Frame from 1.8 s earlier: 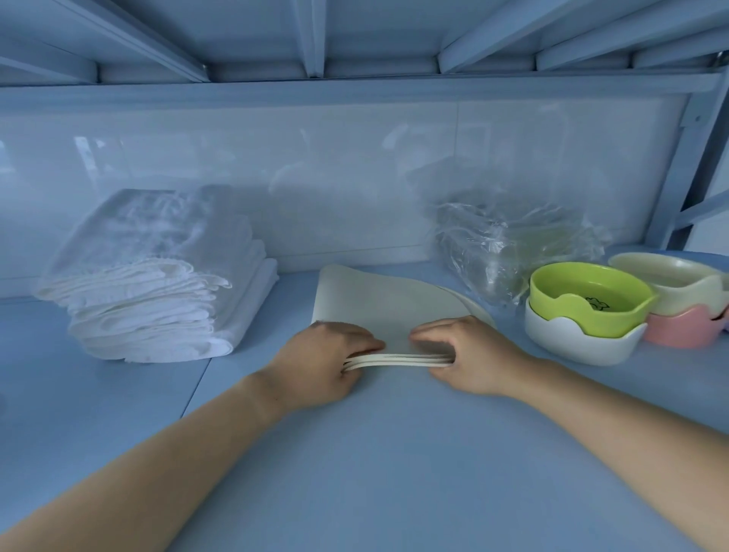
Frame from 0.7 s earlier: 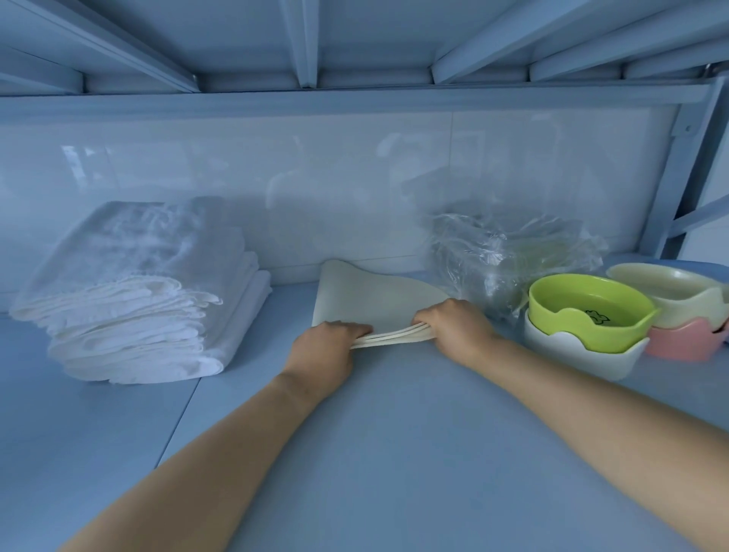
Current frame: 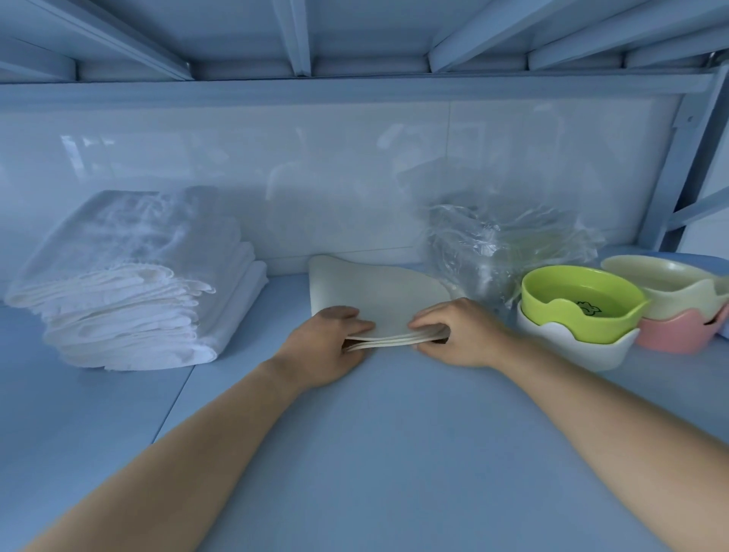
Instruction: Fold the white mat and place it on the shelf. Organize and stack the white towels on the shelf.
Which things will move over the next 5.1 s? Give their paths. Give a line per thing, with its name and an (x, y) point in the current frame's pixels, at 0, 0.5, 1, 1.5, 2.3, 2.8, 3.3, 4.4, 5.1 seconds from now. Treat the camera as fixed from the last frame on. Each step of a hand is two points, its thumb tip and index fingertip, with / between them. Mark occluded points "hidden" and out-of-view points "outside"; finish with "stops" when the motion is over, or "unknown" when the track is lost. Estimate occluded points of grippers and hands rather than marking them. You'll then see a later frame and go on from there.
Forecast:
folded off-white mat: (376, 299) (377, 298) (379, 303) (395, 320) (395, 320) hidden hidden hidden hidden
left hand: (368, 347)/(375, 320) (325, 328)/(360, 321) (363, 353)/(363, 333) (371, 411)/(371, 399) unknown
right hand: (421, 343)/(411, 328) (391, 339)/(391, 334) (395, 359)/(399, 348) (400, 425)/(393, 402) unknown

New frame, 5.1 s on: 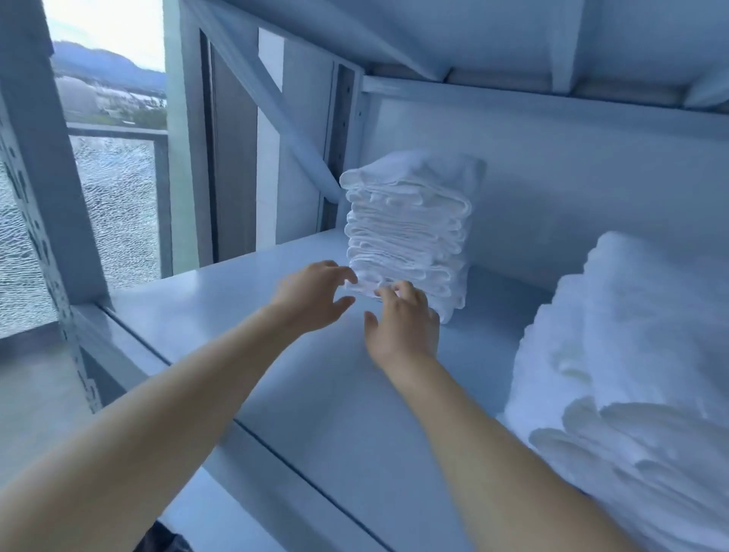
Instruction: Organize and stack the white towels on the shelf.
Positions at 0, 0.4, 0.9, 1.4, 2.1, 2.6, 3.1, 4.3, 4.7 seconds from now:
tall stack of white towels: (410, 230) (410, 230) (411, 231) (392, 236) (355, 248) (357, 251) (356, 252) (254, 240) (259, 242)
left hand: (354, 292)/(356, 279) (364, 289)/(376, 278) (362, 286)/(376, 276) (333, 292)/(344, 291) (314, 319)/(323, 286) (287, 320)/(333, 293) (290, 314)/(329, 296) (198, 226)/(180, 157) (259, 277)/(235, 199)
right hand: (370, 309)/(378, 289) (407, 313)/(406, 288) (422, 313)/(411, 285) (399, 323)/(382, 298) (376, 342)/(371, 295) (377, 336)/(378, 290) (369, 340)/(367, 295) (255, 306)/(293, 214) (254, 328)/(280, 206)

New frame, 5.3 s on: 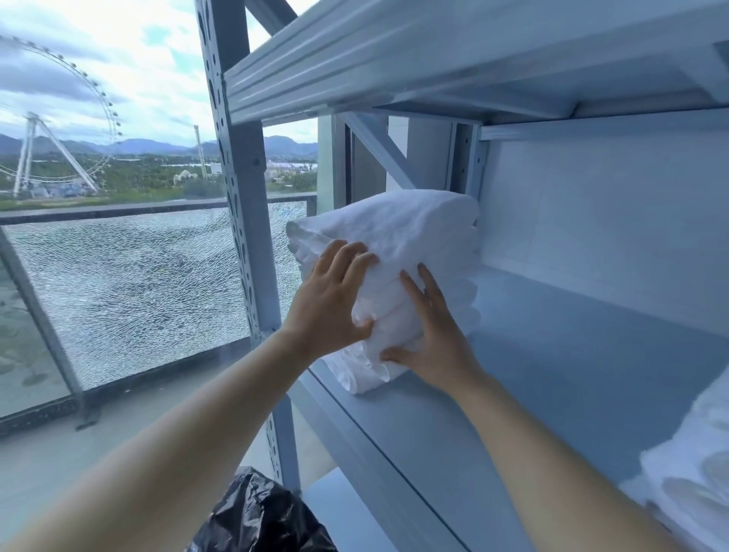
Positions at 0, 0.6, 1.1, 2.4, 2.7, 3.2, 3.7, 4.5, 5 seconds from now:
stack of thick white towels: (694, 467) (694, 467) (694, 467) (694, 467) (694, 467) (703, 403) (668, 386) (665, 377) (520, 342)
left hand: (373, 325)/(370, 263) (359, 331)/(350, 265) (333, 333)/(330, 274) outside outside outside outside outside (508, 443)/(596, 370)
right hand: (381, 354)/(403, 273) (385, 346)/(405, 281) (381, 344)/(399, 286) outside outside outside outside outside (665, 477)/(702, 385)

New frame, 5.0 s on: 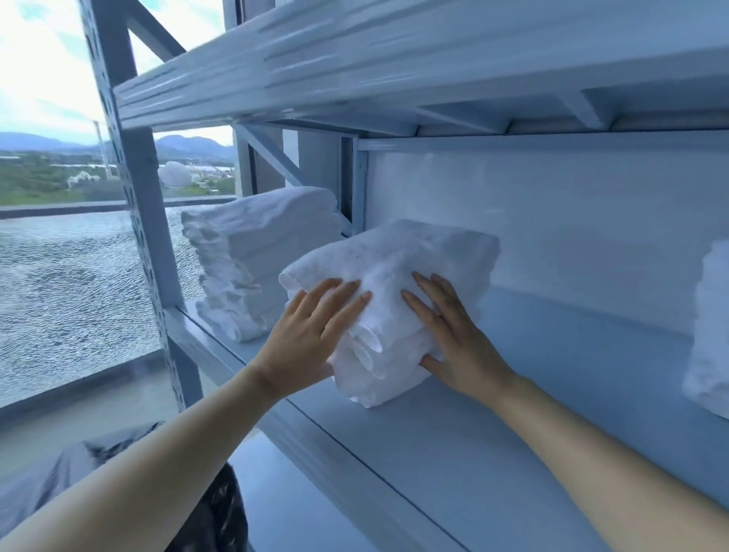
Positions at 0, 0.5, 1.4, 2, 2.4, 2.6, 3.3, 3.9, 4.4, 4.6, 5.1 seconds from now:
stack of thick white towels: (390, 307) (363, 296) (365, 304) (350, 281) stops
stack of thin white towels: (710, 330) (710, 330) (710, 330) (710, 330) (710, 330) (710, 330) (710, 330) outside outside outside outside
left hand: (328, 345)/(362, 287) (304, 354)/(322, 270) (350, 306)/(349, 254) (334, 291)/(359, 249) (379, 291)/(392, 255) (455, 307)/(479, 268) outside outside outside outside outside
right hand: (416, 352)/(407, 286) (379, 339)/(362, 275) (360, 308)/(363, 250) (376, 300)/(383, 254) (410, 314)/(409, 272) (487, 335)/(483, 291) outside outside outside outside outside

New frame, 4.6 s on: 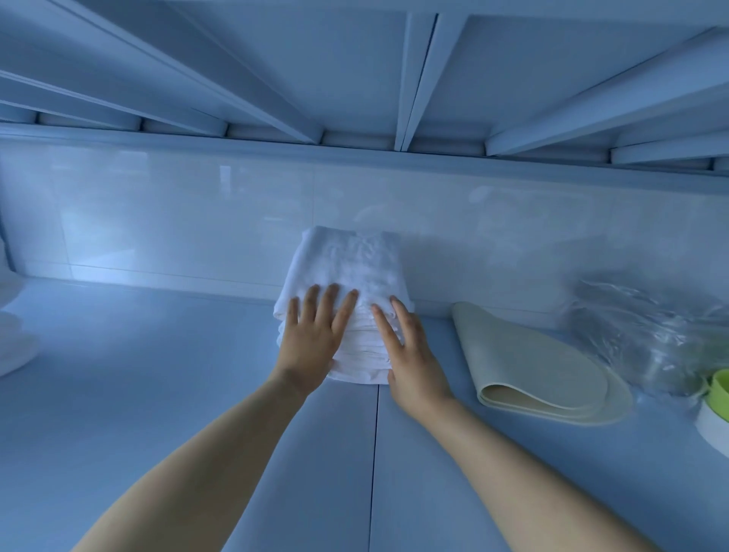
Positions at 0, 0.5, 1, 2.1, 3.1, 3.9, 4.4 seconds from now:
stack of thin white towels: (347, 304) (346, 311) (324, 325) (186, 368) (185, 354) outside outside
left hand: (322, 379)/(343, 292) (299, 374)/(338, 303) (267, 391)/(309, 317) (111, 478)/(136, 355) (72, 433)/(139, 343) outside outside
right hand: (398, 364)/(378, 302) (395, 378)/(373, 316) (368, 406)/(346, 337) (210, 487)/(177, 378) (212, 462)/(187, 367) outside outside

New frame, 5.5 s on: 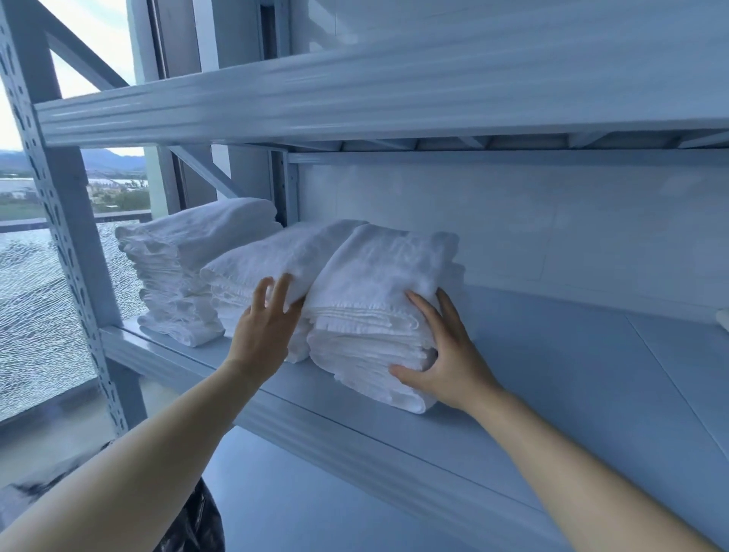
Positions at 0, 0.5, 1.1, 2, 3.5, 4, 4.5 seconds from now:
stack of thin white towels: (379, 313) (383, 315) (389, 316) (377, 323) (391, 326) stops
left hand: (270, 352)/(288, 311) (271, 357)/(286, 333) (334, 363)/(339, 287) (300, 359)/(337, 311) (424, 324)/(406, 305) (411, 289)/(403, 270) (422, 296)/(413, 268)
right hand: (388, 371)/(405, 294) (400, 373)/(416, 298) (396, 392)/(418, 298) (395, 395)/(407, 312) (472, 312)/(459, 276) (445, 270)/(425, 264) (454, 285)/(438, 262)

